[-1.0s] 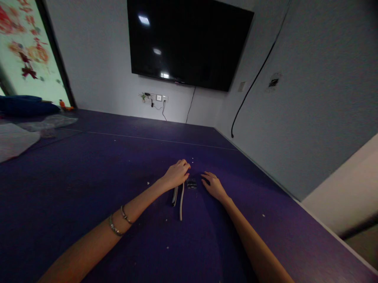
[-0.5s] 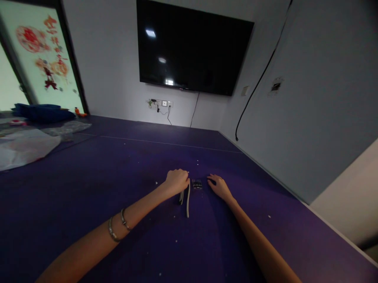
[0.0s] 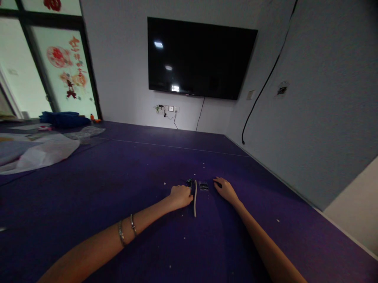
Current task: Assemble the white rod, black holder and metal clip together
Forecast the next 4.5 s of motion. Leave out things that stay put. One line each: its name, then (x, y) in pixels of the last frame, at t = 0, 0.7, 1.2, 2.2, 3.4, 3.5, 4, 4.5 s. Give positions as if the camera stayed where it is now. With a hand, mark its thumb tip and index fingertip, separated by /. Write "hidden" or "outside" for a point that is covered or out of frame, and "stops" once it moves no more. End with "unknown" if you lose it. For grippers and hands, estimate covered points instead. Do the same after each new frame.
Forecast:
black and silver razor handle: (190, 187) (190, 180) (199, 183) (253, 196) stops
curved white rod: (195, 198) (195, 198) (195, 198) (196, 197) (211, 188) (212, 189) (252, 191) (262, 200)
black razor head: (190, 181) (191, 170) (200, 171) (245, 185) stops
left hand: (192, 196)/(187, 197) (191, 186)/(186, 192) (201, 189)/(196, 191) (200, 196)/(194, 197) (211, 189)/(208, 190) (212, 189)/(208, 190) (206, 186)/(203, 182) (204, 190)/(204, 180)
right hand: (215, 184)/(213, 180) (215, 177)/(213, 173) (202, 180)/(202, 177) (251, 193)/(248, 192) (213, 180)/(213, 180) (212, 181)/(213, 180) (248, 182)/(245, 184) (257, 191)/(255, 193)

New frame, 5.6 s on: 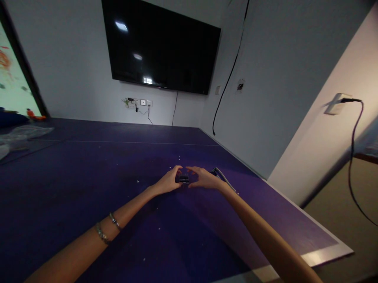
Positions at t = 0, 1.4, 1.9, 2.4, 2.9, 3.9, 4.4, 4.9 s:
small metal blade clip: (184, 178) (230, 177) stops
left hand: (182, 184)/(183, 169) (163, 176)/(163, 170) (154, 175)/(154, 170) (132, 177)/(132, 172) (133, 182)/(133, 175) stops
right hand: (190, 187)/(185, 168) (236, 180)/(227, 168) (238, 176)/(228, 164) (206, 179)/(200, 171) (194, 184)/(193, 178) (195, 184)/(193, 179) (195, 184)/(193, 178) (201, 179)/(198, 174)

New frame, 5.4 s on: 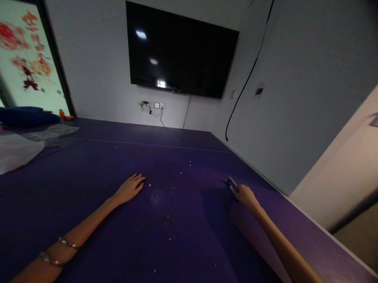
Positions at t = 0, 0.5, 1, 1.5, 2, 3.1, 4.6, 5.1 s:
black and silver razor handle: (232, 187) (232, 188) (223, 179) (193, 175) (188, 181) (170, 187) (169, 184) (170, 183)
curved white rod: (235, 184) (235, 184) (235, 184) (235, 184) (235, 184) (235, 184) (232, 191) (186, 184)
black razor head: (226, 181) (226, 181) (217, 169) (188, 167) (182, 172) hidden (169, 174) (169, 173)
left hand: (143, 184)/(146, 179) (144, 184)/(145, 179) (154, 178)/(158, 176) (195, 174)/(194, 183) (190, 175)/(186, 187) (174, 179)/(171, 179) (170, 179)/(168, 187) (168, 177)/(165, 185)
right hand: (234, 189)/(234, 194) (236, 193)/(234, 195) (224, 182)/(222, 185) (198, 181)/(194, 181) (189, 186)/(187, 183) (224, 195)/(221, 196) (234, 196)/(239, 203) (188, 191)/(189, 195)

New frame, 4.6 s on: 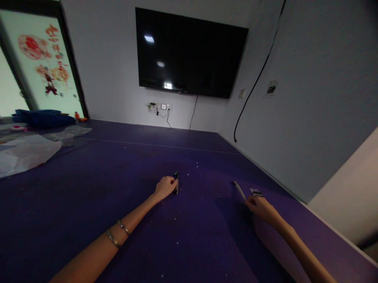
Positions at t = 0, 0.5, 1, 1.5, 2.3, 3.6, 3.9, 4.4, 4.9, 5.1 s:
curved white rod: (243, 195) (193, 185) (189, 184) stops
small metal blade clip: (257, 193) (257, 193) (257, 193) (257, 193) (258, 191) (220, 181) (202, 180) (199, 180) stops
right hand: (245, 201)/(250, 208) (195, 193)/(197, 197) (188, 191)/(190, 193) (207, 185)/(210, 189) (255, 194)/(254, 186) (218, 185)/(220, 172) (199, 185)/(202, 172) (196, 186)/(198, 172) stops

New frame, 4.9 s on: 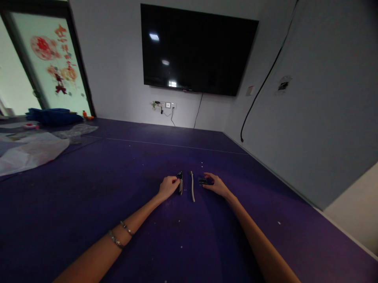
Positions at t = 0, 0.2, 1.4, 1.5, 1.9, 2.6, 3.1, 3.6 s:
left hand: (179, 179)/(176, 187) (179, 179)/(176, 187) (160, 173)/(161, 169) (160, 173)/(161, 169) (160, 173)/(161, 169) (162, 170)/(161, 171) (186, 178)/(180, 179) (184, 175)/(181, 177)
right hand: (204, 185)/(203, 174) (204, 186)/(203, 174) (219, 185)/(218, 180) stops

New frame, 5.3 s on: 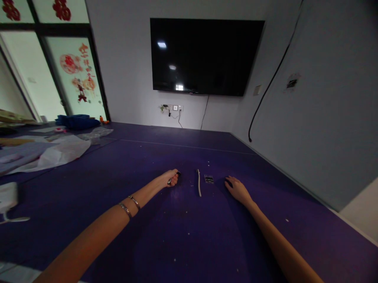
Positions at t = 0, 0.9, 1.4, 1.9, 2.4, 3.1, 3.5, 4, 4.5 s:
black and silver razor handle: hidden (180, 177) (184, 179) (184, 178) (183, 177) (182, 176) (177, 169) (175, 167) (178, 170)
black razor head: hidden (184, 170) (187, 171) (186, 171) (186, 169) (186, 169) (187, 176) (184, 182) (183, 181)
right hand: (226, 183)/(225, 178) (210, 174)/(207, 172) (189, 168)/(186, 169) (188, 169)/(186, 169) (187, 169)/(186, 168) (190, 169)/(189, 168) (187, 175)/(185, 175) (184, 182)/(183, 179) (196, 185)/(197, 176)

